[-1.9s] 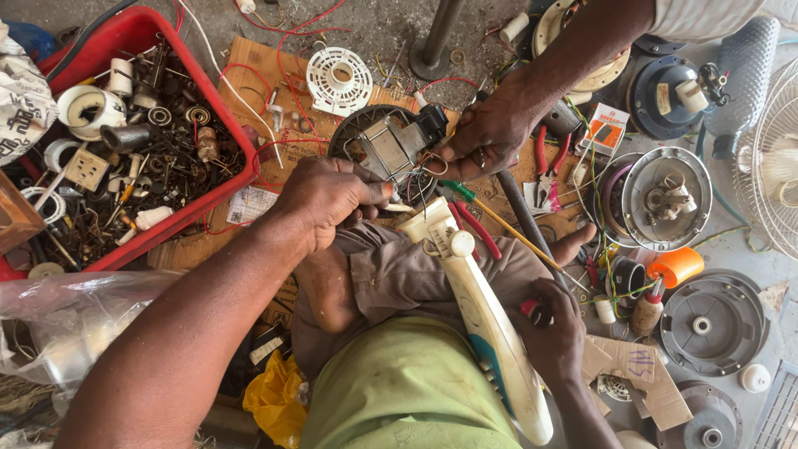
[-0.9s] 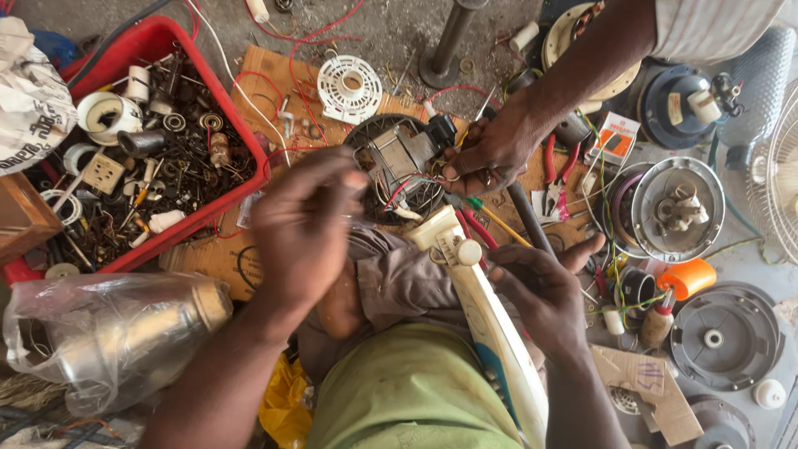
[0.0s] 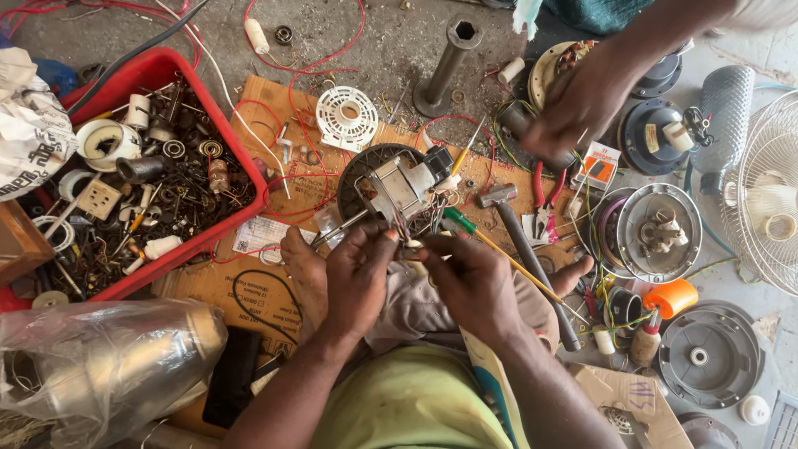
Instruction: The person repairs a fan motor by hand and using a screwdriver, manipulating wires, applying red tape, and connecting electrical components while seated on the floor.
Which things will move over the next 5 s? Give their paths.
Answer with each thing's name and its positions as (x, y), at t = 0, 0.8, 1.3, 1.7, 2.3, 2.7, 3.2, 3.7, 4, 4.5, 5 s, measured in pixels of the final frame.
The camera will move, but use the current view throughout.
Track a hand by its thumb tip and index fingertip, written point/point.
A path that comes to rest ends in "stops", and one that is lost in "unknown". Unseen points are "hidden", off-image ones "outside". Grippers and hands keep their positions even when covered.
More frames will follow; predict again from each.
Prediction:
bundle of thin fan motor wires: (414, 228) (415, 232) (420, 230) (422, 227) (412, 243) (397, 247) (395, 249) (404, 250) (396, 248) (388, 250) (404, 233)
left hand: (389, 236)/(397, 228) (407, 251)/(400, 248) (411, 251)/(406, 245) (414, 255)/(408, 245) (387, 271)/(372, 268) (381, 281)/(368, 279) (380, 281)/(367, 279) (377, 269)/(370, 261) (368, 258)/(368, 251) (360, 258)/(361, 252) (397, 252)/(387, 259)
right hand: (428, 259)/(428, 243) (431, 253)/(434, 248) (486, 259)/(485, 254) (427, 245)/(425, 234) (475, 227)/(477, 218) (440, 207)/(436, 208) (457, 187)/(460, 177) (463, 241)/(460, 235) (478, 224)/(472, 216) (388, 267)/(394, 259) (435, 235)/(439, 233)

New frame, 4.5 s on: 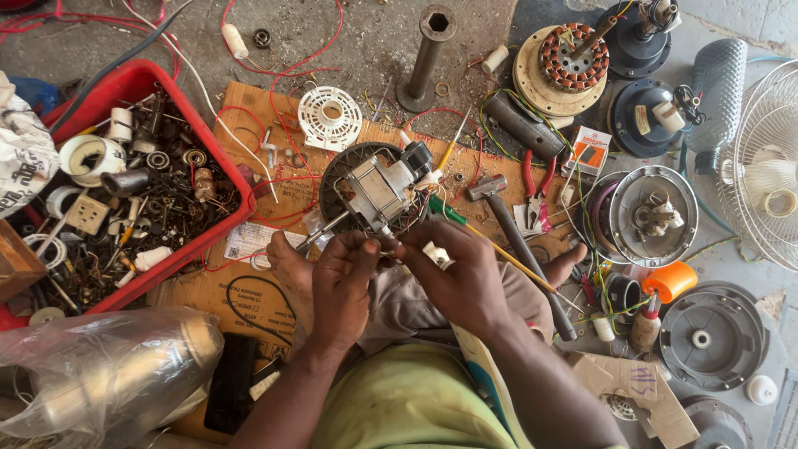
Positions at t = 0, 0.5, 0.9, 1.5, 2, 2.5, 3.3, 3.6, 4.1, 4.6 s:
bundle of thin fan motor wires: (399, 236) (414, 220) (409, 224) (408, 225) (413, 206) (418, 211) (424, 212) (425, 205) (426, 210) (428, 212)
left hand: (373, 246)/(374, 241) (407, 239)/(399, 246) (408, 250)/(407, 247) (415, 251)/(417, 249) (412, 233)/(408, 234) (426, 226)/(422, 229) (434, 235)/(432, 237) (439, 228)/(444, 238) (437, 234)/(447, 228) (437, 235)/(445, 226)
right hand: (400, 252)/(405, 244) (443, 222)/(447, 220) (471, 224)/(472, 197) (429, 248)/(430, 239) (442, 226)/(451, 200) (437, 249)/(441, 236) (443, 246)/(445, 235) (451, 239)/(469, 232) (474, 229)/(471, 214) (455, 248)/(453, 249)

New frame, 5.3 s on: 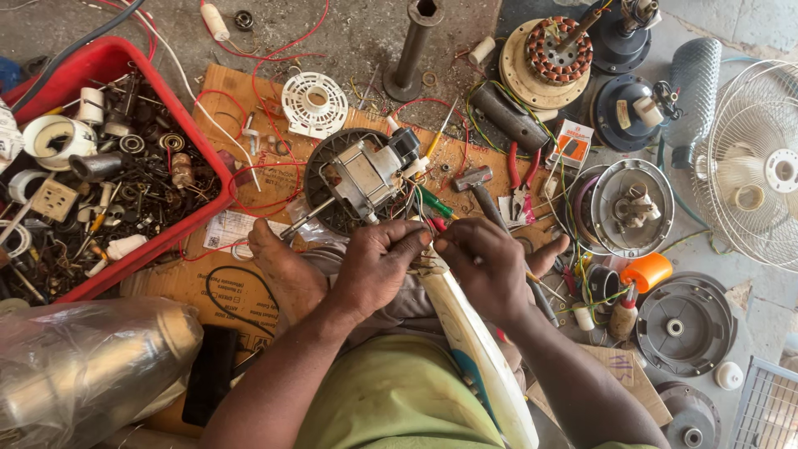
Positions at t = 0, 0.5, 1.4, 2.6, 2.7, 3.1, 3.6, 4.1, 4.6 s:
left hand: (428, 238)/(436, 238) (431, 237)/(439, 238) (436, 237)/(442, 237) (427, 259)/(427, 244) (428, 259)/(426, 239) (421, 271)/(415, 237) (423, 266)/(422, 245) (416, 269)/(417, 243) (414, 255)/(414, 243)
right hand: (445, 247)/(448, 239) (448, 254)/(452, 240) (454, 248)/(457, 238) (452, 241)/(443, 245) (454, 228)/(448, 237) (452, 225)/(444, 238) (460, 247)/(459, 233) (447, 231)/(452, 236) (451, 228)/(434, 246)

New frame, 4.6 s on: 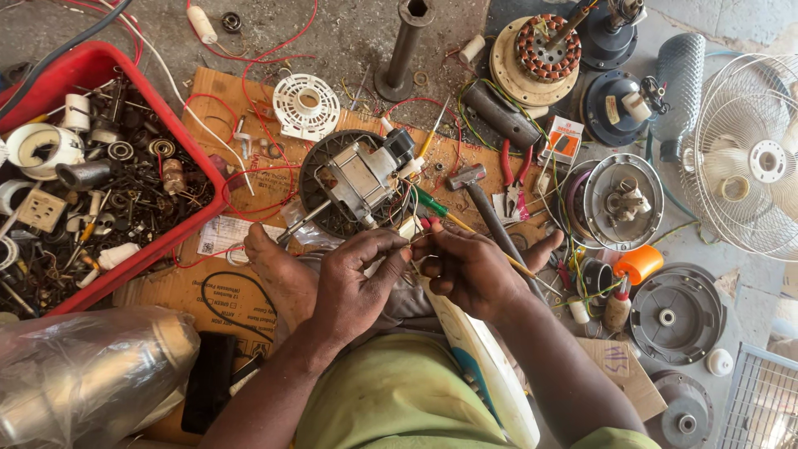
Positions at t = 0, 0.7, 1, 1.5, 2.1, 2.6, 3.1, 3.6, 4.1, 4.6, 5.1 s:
red tape roll: hidden hidden hidden hidden (512, 334) (428, 236) (424, 241) (420, 244) (408, 232) (401, 221) (396, 213)
bundle of thin fan motor wires: (414, 226) (412, 227) (410, 220) (401, 223) (388, 247) (402, 250) (408, 234) (408, 231) (407, 251) (415, 241) (411, 239)
left hand: (404, 254)/(404, 242) (405, 254)/(408, 247) (408, 254)/(410, 245) (397, 265)/(400, 241) (382, 272)/(374, 260) (389, 252)/(387, 239) (402, 243)/(402, 223) (402, 234)/(403, 229) (395, 247)/(405, 234) (401, 256)/(404, 245) (394, 241)/(401, 232)
right hand: (441, 226)/(425, 244) (440, 221)/(427, 233) (432, 237)/(424, 240) (412, 230)/(413, 226) (512, 356)/(516, 345) (449, 254)/(439, 237) (443, 251)/(433, 239) (439, 259)/(428, 241) (444, 214)/(424, 182) (419, 189)/(412, 171) (419, 188)/(415, 176)

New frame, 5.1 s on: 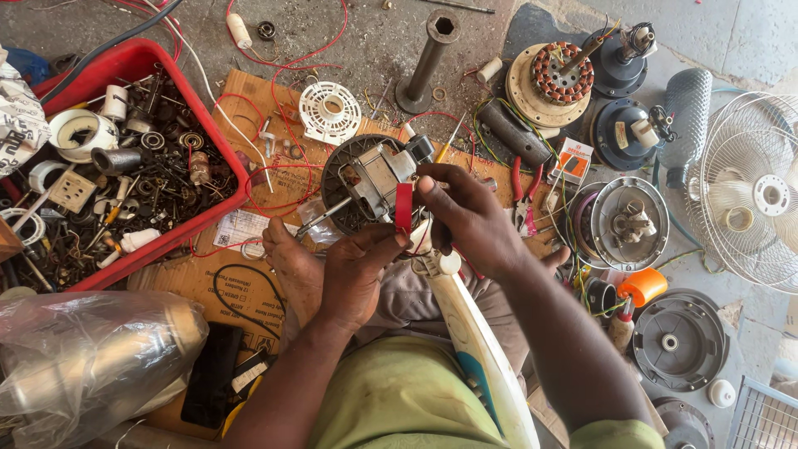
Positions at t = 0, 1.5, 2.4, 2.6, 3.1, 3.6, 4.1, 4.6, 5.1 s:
red tape roll: (404, 208) (384, 208) (420, 230) (429, 238) (433, 244) (430, 254) (393, 220) (425, 238) (416, 244)
bundle of thin fan motor wires: (416, 241) (407, 240) (401, 233) (410, 223) (411, 224) (409, 236) (397, 250) (403, 235) (400, 245)
left hand: (399, 241)/(406, 233) (388, 236)/(399, 227) (385, 221)/(399, 225) (404, 240)/(403, 229) (401, 244)/(406, 234) (404, 245)/(403, 237) (376, 229)/(394, 232) (389, 225)/(394, 236) (394, 242)/(395, 231)
right hand: (428, 188)/(425, 177) (424, 239)/(422, 225) (416, 244)/(415, 224) (425, 249)/(424, 230) (431, 255)/(421, 231) (439, 267)/(427, 234) (426, 197)/(419, 189) (422, 249)/(420, 230) (426, 249)/(427, 230)

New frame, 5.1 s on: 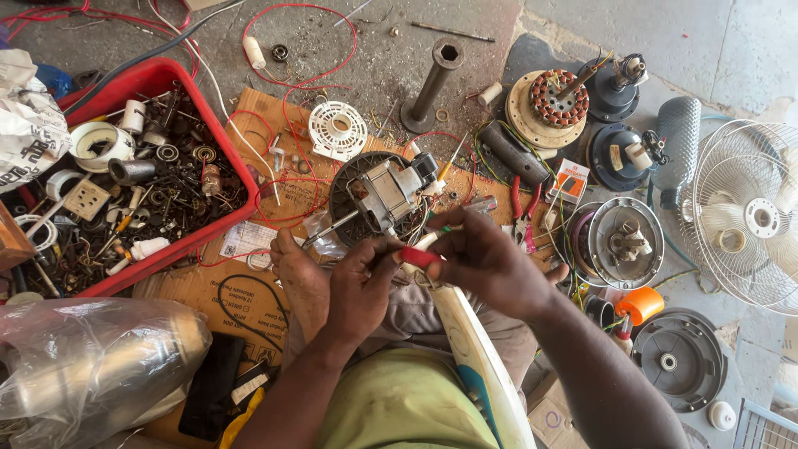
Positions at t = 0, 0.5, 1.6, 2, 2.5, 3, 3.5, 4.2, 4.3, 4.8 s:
red tape roll: (420, 258) (399, 231) (395, 222) (388, 223) (400, 233) (426, 252) (394, 215) (426, 249) (425, 244) (385, 237)
bundle of thin fan motor wires: (404, 259) (404, 256) (400, 255) (396, 254) (396, 258) (406, 245) (403, 245) (408, 234) (407, 232) hidden
left hand: (398, 256)/(399, 245) (373, 227)/(388, 244) (377, 235)/(388, 251) (371, 229)/(386, 248) (378, 222)/(399, 242) (397, 250)/(400, 240) (390, 241)/(394, 247) (395, 242)/(398, 232) (393, 243)/(396, 235) (357, 225)/(374, 234)
right hand: (429, 263)/(431, 245) (413, 255)/(416, 236) (425, 230)/(422, 215) (406, 252)/(412, 235) (406, 258)/(401, 225) (422, 266)/(416, 239) (431, 209)/(425, 188) (418, 268)/(419, 238) (419, 261)/(420, 228) (384, 251)/(391, 226)

